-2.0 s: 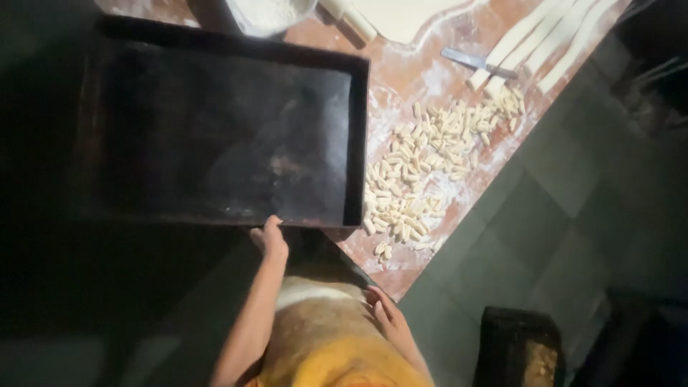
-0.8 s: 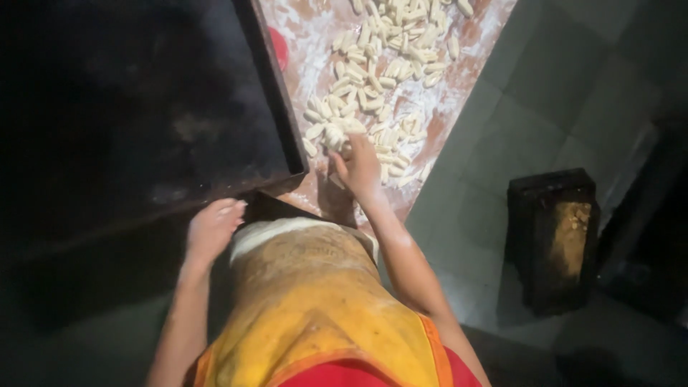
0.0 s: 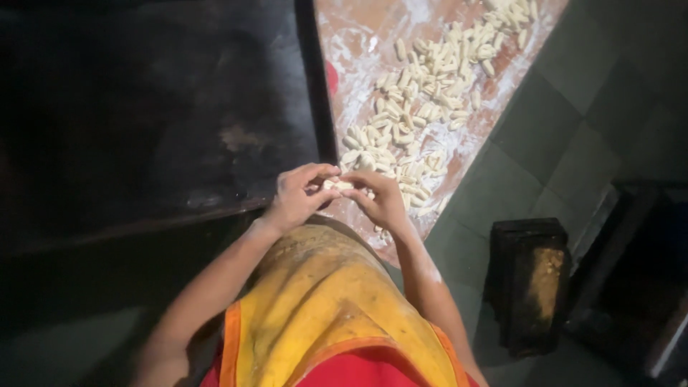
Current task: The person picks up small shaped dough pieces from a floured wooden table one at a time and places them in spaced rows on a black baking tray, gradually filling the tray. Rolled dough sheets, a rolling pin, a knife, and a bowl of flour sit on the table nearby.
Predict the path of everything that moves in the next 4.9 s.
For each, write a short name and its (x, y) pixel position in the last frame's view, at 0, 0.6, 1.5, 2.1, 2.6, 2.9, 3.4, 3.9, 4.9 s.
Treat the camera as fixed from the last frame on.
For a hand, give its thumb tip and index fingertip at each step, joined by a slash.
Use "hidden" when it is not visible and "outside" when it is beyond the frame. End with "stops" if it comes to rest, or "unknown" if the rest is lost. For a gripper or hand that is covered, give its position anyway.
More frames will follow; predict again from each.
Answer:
small dough piece: (345, 186) hidden hidden hidden (285, 181) stops
small dough piece: (331, 185) (273, 151) hidden hidden (282, 158) stops
small dough piece: hidden hidden hidden (330, 161) (287, 130) (277, 136) stops
left hand: (336, 192)/(334, 167) (271, 155)/(266, 136) (309, 154)/(309, 140) (320, 161)/(323, 148) (282, 135)/(283, 116) (323, 146)/(328, 137) (342, 162)/(346, 159) (343, 156)/(346, 150) (263, 178)/(257, 149)
right hand: (345, 190)/(345, 175) (302, 179)/(299, 161) (345, 162)/(349, 154) (343, 169)/(343, 159) (340, 160)/(353, 156) (335, 159)/(346, 155) (355, 166)/(360, 157) (363, 168)/(369, 158) (276, 177)/(272, 168)

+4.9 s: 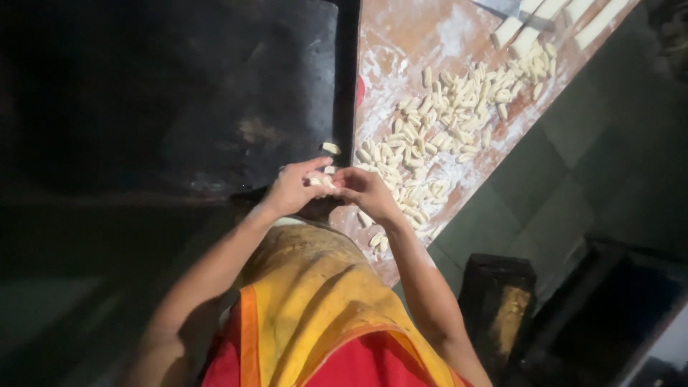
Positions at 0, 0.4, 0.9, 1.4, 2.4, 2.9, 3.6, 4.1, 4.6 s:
small dough piece: (332, 185) (329, 129) stops
small dough piece: (316, 181) (284, 118) (338, 90) (338, 105) stops
small dough piece: hidden hidden hidden hidden (452, 256) (441, 256) (386, 165) (336, 82) (336, 82)
small dough piece: hidden hidden hidden hidden hidden hidden (268, 126) (325, 64) (344, 63)
small dough piece: hidden hidden hidden hidden hidden hidden hidden (371, 65) (361, 54)
small dough piece: hidden hidden hidden hidden hidden hidden (279, 121) (271, 79) (263, 35)
left hand: (327, 188)/(327, 160) (291, 120)/(289, 106) (338, 99)/(348, 76) (342, 103)/(353, 85) (414, 238)/(427, 235) (432, 254)/(451, 238) (286, 133)/(286, 119) (315, 51)/(324, 44) (287, 41)/(274, 20)
right hand: (338, 190)/(335, 180) (328, 127)/(325, 114) (362, 147)/(369, 126) (408, 257)/(412, 256) (453, 254)/(456, 248) (439, 251)/(445, 247) (343, 83)/(342, 70) (358, 56)/(365, 39) (316, 51)/(316, 24)

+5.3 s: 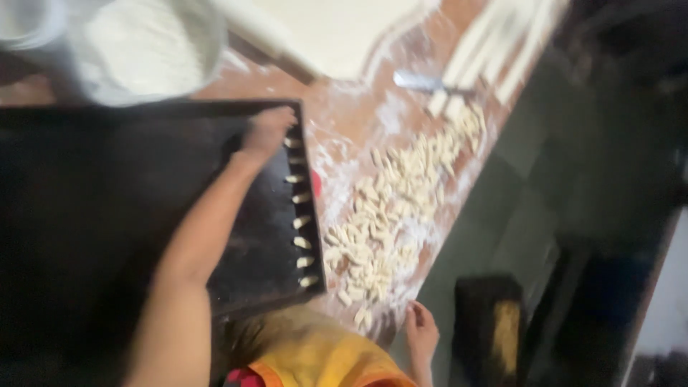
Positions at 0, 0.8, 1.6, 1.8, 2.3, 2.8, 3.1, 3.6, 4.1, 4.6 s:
small dough piece: (291, 120) (312, 131) stops
small dough piece: hidden hidden hidden hidden hidden hidden hidden hidden (304, 240) (319, 254)
left hand: (287, 121)/(290, 119) (392, 297)/(402, 274) (382, 292)/(385, 269) (388, 283)/(386, 268) (308, 294)/(324, 265) (307, 297)/(314, 286) (296, 287)/(298, 278) (307, 270)/(310, 257) (296, 266)/(298, 247) (324, 261)/(324, 249)
right hand: (410, 303)/(413, 298) (404, 289)/(416, 285) (381, 294)/(397, 281) (387, 298)/(400, 289) (403, 307)/(399, 288) (369, 300)/(368, 285) (366, 287)/(363, 272) (364, 287)/(362, 271) (310, 243)/(308, 234) (382, 263)/(377, 241)

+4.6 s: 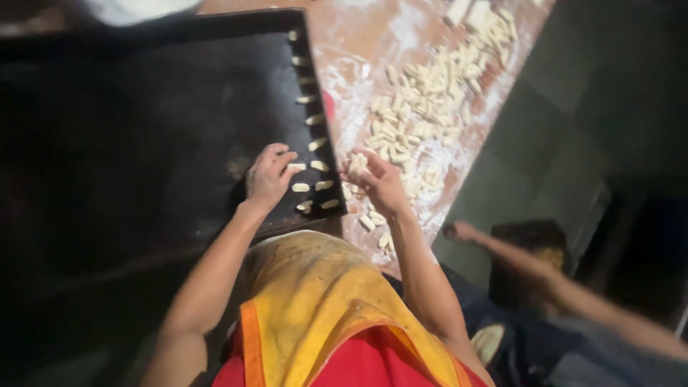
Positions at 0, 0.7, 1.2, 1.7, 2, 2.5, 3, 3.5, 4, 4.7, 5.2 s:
small dough piece: (297, 167) (288, 166) (282, 165) stops
small dough piece: (357, 164) (306, 166) (279, 140) stops
small dough piece: hidden hidden (300, 136) (267, 116) (259, 115) (275, 122) stops
small dough piece: hidden hidden hidden hidden (287, 107) (241, 96) (254, 99) (265, 102) (277, 104) stops
small dough piece: hidden hidden hidden hidden hidden hidden hidden hidden hidden (269, 121) (277, 88)
small dough piece: hidden hidden hidden hidden hidden hidden hidden hidden hidden (423, 186) (403, 237)
left hand: (300, 172)/(298, 159) (298, 160)/(296, 151) (277, 144)/(276, 132) (262, 153)/(265, 139) (260, 129)/(254, 103) (249, 117)/(239, 90) (244, 112)/(248, 98) (305, 126)/(309, 109) (318, 173)/(324, 160) (271, 126)/(273, 107) (273, 70)/(270, 57)
right hand: (358, 171)/(353, 149) (320, 167)/(315, 158) (307, 138)/(304, 134) (270, 113)/(265, 109) (294, 95)/(294, 87) (274, 90)/(269, 69) (399, 223)/(396, 219) (406, 218)/(410, 214) (403, 181)/(416, 176) (433, 182)/(428, 176) (418, 234)/(412, 228)

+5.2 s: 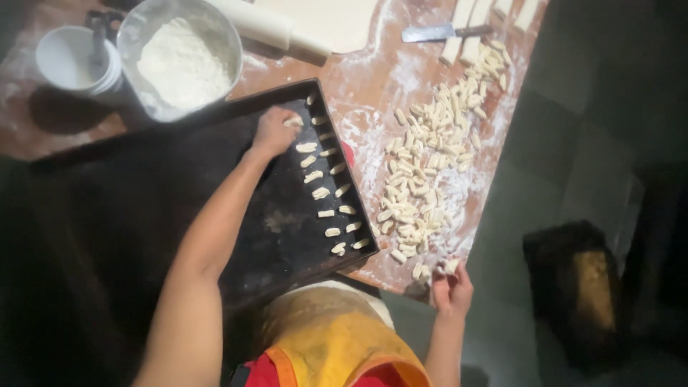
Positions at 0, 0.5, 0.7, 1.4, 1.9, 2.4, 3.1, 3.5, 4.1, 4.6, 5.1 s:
small dough piece: (292, 121) (294, 121) (297, 126) (310, 123) (311, 123) (282, 125) stops
small dough piece: hidden hidden hidden (297, 104) (278, 107) stops
small dough piece: (447, 267) (453, 323) (450, 322) (456, 343) (456, 336) (454, 322) (345, 247) (268, 255) hidden hidden (294, 263)
small dough piece: hidden hidden hidden hidden hidden hidden (403, 254) (366, 249) (321, 245) (286, 241) (286, 241)
left hand: (302, 131)/(297, 121) (297, 119)/(298, 107) (298, 127)/(299, 120) (298, 114)/(295, 100) (310, 127)/(306, 113) (296, 139)/(301, 120) (353, 253)/(350, 236) (269, 264)/(263, 242) (292, 256)/(289, 241) (358, 250)/(359, 237) (388, 262)/(400, 245)
right hand: (462, 261)/(455, 256) (469, 322)/(464, 317) (467, 321)/(461, 316) (473, 342)/(467, 335) (472, 334)/(466, 328) (466, 322)/(463, 314) (400, 257)/(397, 243) (309, 250)/(304, 235) (301, 237)/(288, 225) (423, 267)/(436, 258) (413, 265)/(419, 261)

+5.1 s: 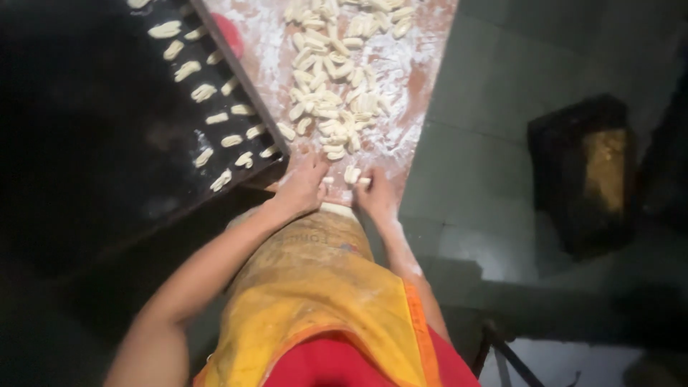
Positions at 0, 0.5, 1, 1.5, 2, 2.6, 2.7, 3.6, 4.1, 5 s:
small dough piece: (327, 180) (191, 151) (196, 160) stops
small dough piece: (364, 181) (313, 166) (255, 149) (188, 129) (174, 130) (174, 130) (174, 130) (174, 130) (174, 130) hidden
small dough piece: (351, 174) (351, 174) (351, 174) (351, 174) (369, 193) (376, 182) (356, 176) (129, 120) (125, 116) hidden
small dough piece: hidden hidden hidden hidden hidden (299, 157) (280, 155) (52, 131) (85, 91) (156, 74)
left hand: (319, 184)/(330, 163) (184, 158)/(179, 146) (171, 157)/(155, 140) (178, 130)/(174, 124) (276, 151)/(282, 138) (301, 159)/(298, 148) (310, 169)/(313, 156) (81, 127)/(76, 117) (109, 95)/(101, 78) (212, 95)/(209, 88)
right hand: (360, 183)/(367, 177) (300, 159)/(301, 141) (182, 153)/(153, 120) (363, 183)/(372, 176) (361, 193)/(372, 190) (373, 184)/(373, 176) (361, 181)/(359, 171) (137, 120)/(123, 107) (321, 184)/(327, 173) (368, 189)/(377, 178)

